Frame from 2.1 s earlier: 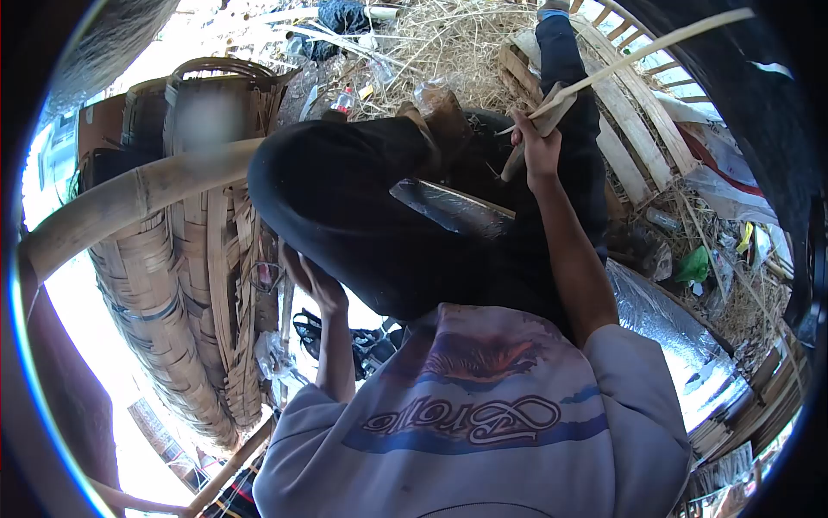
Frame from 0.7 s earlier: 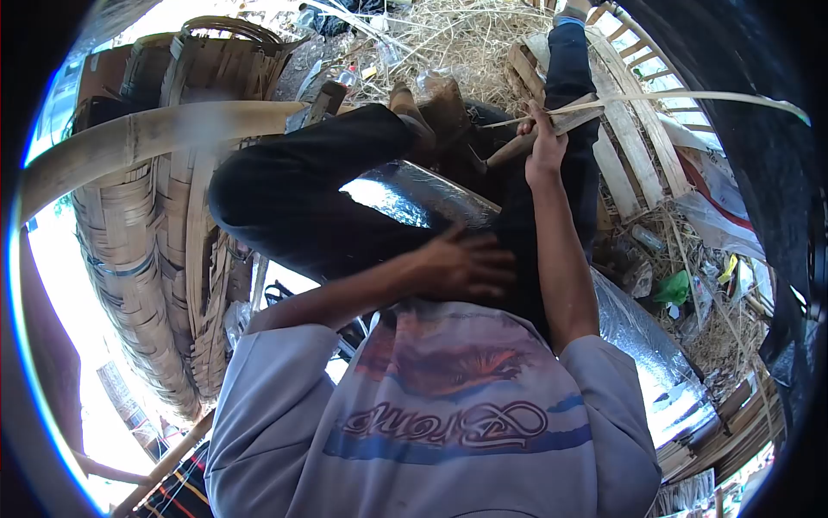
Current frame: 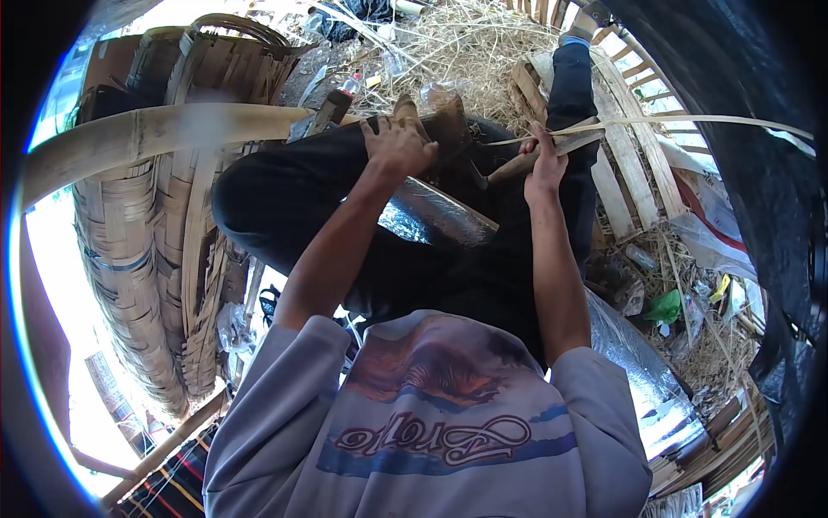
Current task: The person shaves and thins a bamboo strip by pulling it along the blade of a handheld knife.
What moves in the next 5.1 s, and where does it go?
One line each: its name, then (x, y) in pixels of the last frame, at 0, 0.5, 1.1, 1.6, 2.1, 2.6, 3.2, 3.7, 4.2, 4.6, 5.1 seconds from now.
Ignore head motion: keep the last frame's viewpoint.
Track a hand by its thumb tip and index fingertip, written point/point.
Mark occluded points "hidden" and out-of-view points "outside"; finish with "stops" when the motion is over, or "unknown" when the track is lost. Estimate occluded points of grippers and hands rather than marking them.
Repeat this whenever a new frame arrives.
wooden-handled knife: (542, 150) (543, 148) (538, 146) (539, 148) (543, 158) (470, 90) (481, 93) (504, 122) (479, 116) (470, 111) (483, 118)
thin bamboo strip: (643, 119) (656, 122) (650, 102) (657, 80) (659, 73) outside outside (259, 11) (260, 13) (254, 21) (256, 13)
left hand: (432, 150)/(411, 124) (433, 122)/(396, 111) (430, 127)/(415, 102) (455, 142)/(455, 126) (499, 83)/(499, 37) outside outside outside outside/(223, 14) outside/(216, 21) outside/(221, 14)
right hand: (536, 127)/(538, 134) (534, 126)/(535, 131) (527, 123)/(531, 127) (529, 128)/(534, 134) (528, 140)/(531, 146) (439, 85)/(452, 104) (453, 94)/(458, 93) (491, 106)/(498, 111) (464, 102)/(469, 107) (448, 103)/(452, 108) (464, 106)/(466, 111)

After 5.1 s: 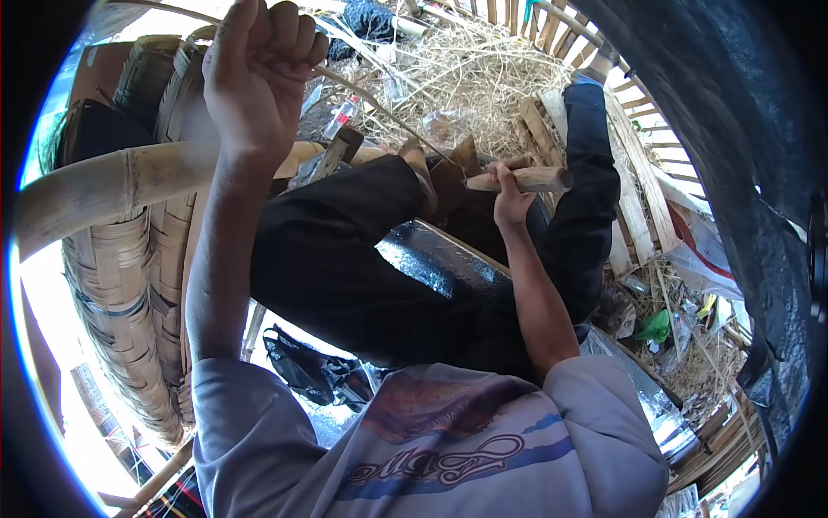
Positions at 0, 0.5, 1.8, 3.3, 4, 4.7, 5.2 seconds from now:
wooden-handled knife: (514, 180) (501, 177) (513, 186) (532, 184) (533, 195) (548, 185) (533, 188)
thin bamboo strip: (300, 61) (298, 65) (301, 55) (258, 63) (274, 53) (291, 51) (292, 55)
left hand: outside/(250, 55) (239, 2)/(243, 59) outside/(247, 48) (196, 14)/(203, 58) (224, 3)/(233, 37) outside/(243, 34) outside/(244, 29)
right hand: (495, 165)/(497, 171) (490, 163)/(494, 169) (496, 174)/(500, 179) (522, 170)/(525, 175) (523, 185)/(526, 187) (537, 172)/(545, 175) (520, 175)/(530, 177)

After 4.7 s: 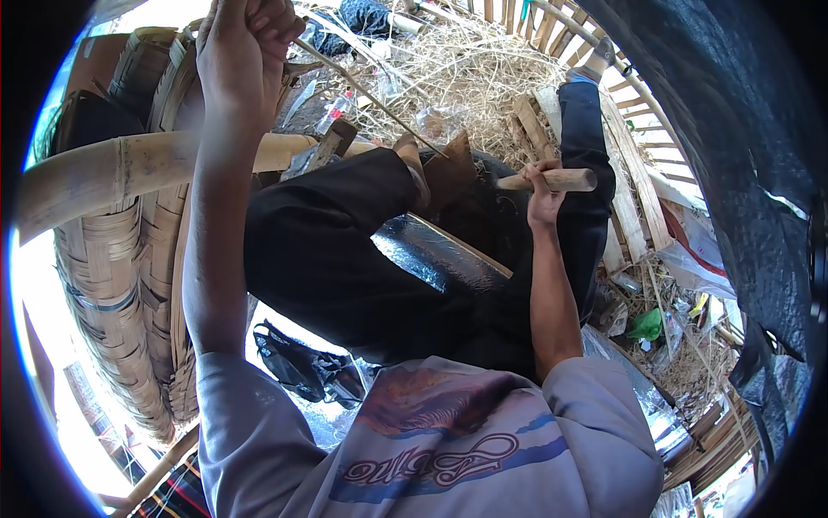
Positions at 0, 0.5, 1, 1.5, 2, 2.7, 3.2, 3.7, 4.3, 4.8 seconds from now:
wooden-handled knife: (542, 180) (527, 182) (539, 178) (547, 182) (538, 174) (539, 173) (530, 174) (508, 168) (496, 164) (488, 163)
thin bamboo strip: (290, 36) (291, 38) (291, 38) (293, 39) (295, 39) (293, 41) (294, 30) (316, 50) (303, 56) (307, 54)
right hand: (531, 166)/(539, 169) (515, 169)/(524, 171) (523, 168)/(534, 170) (530, 170)/(541, 173) (525, 161)/(536, 163) (527, 158)/(538, 161) (516, 161)/(528, 163) (491, 157)/(501, 158) (475, 149)/(486, 156) (471, 148)/(482, 153)

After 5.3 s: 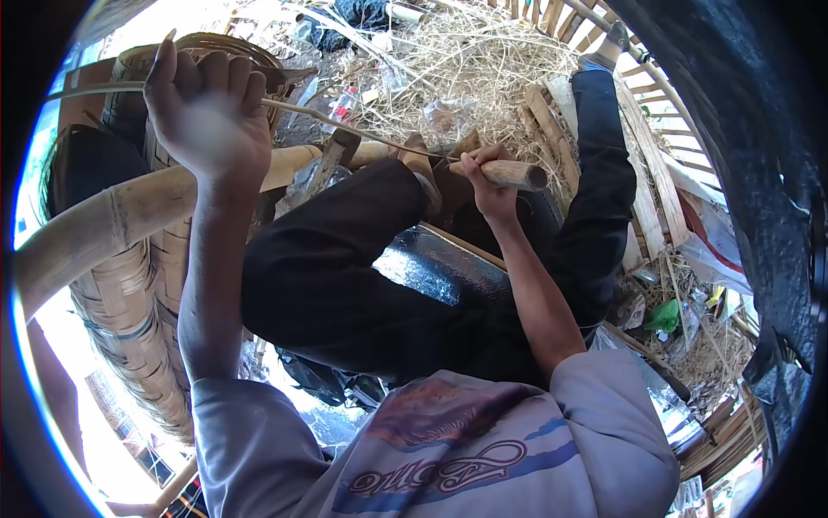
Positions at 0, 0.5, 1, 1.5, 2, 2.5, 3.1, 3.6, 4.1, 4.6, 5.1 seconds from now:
wooden-handled knife: (492, 171) (503, 172) (509, 161) (504, 175) (497, 168) (507, 166) (506, 165) (510, 162) (503, 166) (543, 163) (520, 176)
thin bamboo strip: (263, 101) (265, 95) (266, 93) (271, 90) (273, 93) (281, 100) (282, 102) (283, 97) (280, 96) (269, 90) (260, 85)
right hand: (466, 157)/(477, 163) (476, 161)/(488, 167) (486, 150)/(496, 156) (484, 163)/(494, 168) (474, 156)/(484, 162) (480, 156)/(491, 162) (477, 156)/(488, 163) (484, 152)/(494, 160) (477, 160)/(487, 164) (522, 150)/(532, 156) (500, 164)/(511, 167)

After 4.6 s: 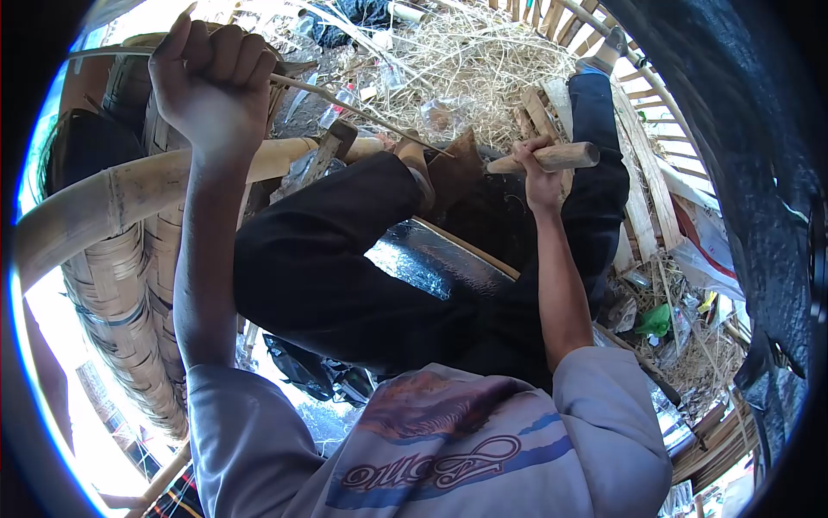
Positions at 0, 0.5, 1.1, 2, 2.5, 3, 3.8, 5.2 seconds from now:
wooden-handled knife: (537, 159) (513, 173) (506, 168) (494, 169) (493, 179) (515, 173) (521, 165) (515, 169)
thin bamboo strip: (273, 72) (264, 68) (271, 63) (263, 61) (273, 59) (290, 24) (295, 41) (305, 38)
right hand: (516, 147)/(526, 153) (494, 160)/(505, 163) (484, 152)/(499, 157) (472, 154)/(486, 161) (473, 163)/(483, 170) (497, 161)/(506, 162) (494, 158)/(500, 154) (490, 160)/(495, 158)

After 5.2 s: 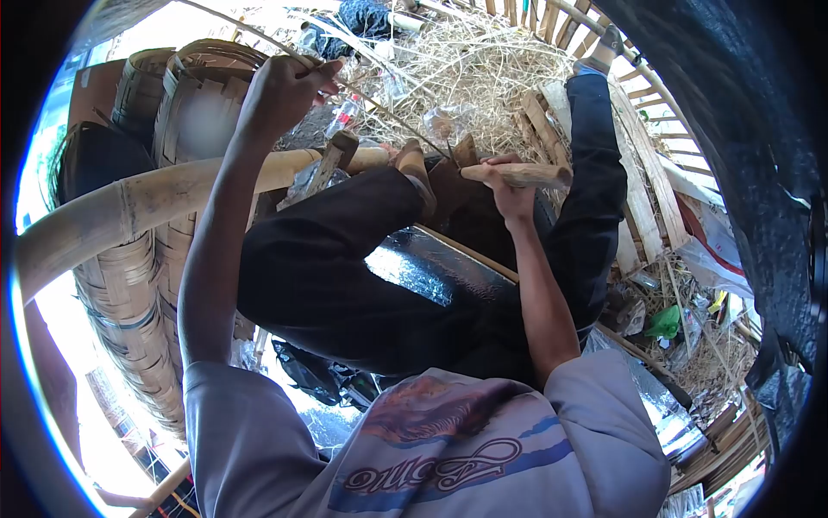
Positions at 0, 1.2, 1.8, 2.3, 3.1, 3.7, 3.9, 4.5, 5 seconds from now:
wooden-handled knife: (510, 174) (501, 164) (515, 176) (512, 183) (497, 164) (491, 174) (493, 176) (497, 193) (487, 192)
thin bamboo strip: (298, 57) (313, 61) (307, 61) (301, 65) (312, 61) (318, 56) (320, 54) (327, 55) (332, 59)
left hand: (339, 62)/(329, 87) (343, 63)/(334, 84) (340, 64)/(331, 86) (335, 69)/(325, 90) (340, 69)/(330, 85) (352, 64)/(344, 80) stops
right hand: (484, 165)/(489, 163) (476, 158)/(482, 157) (491, 168)/(498, 164) (486, 177)/(492, 174) (466, 149)/(475, 142) (452, 164)/(459, 158) (450, 162)/(459, 154) (474, 181)/(479, 177) (465, 179)/(469, 175)

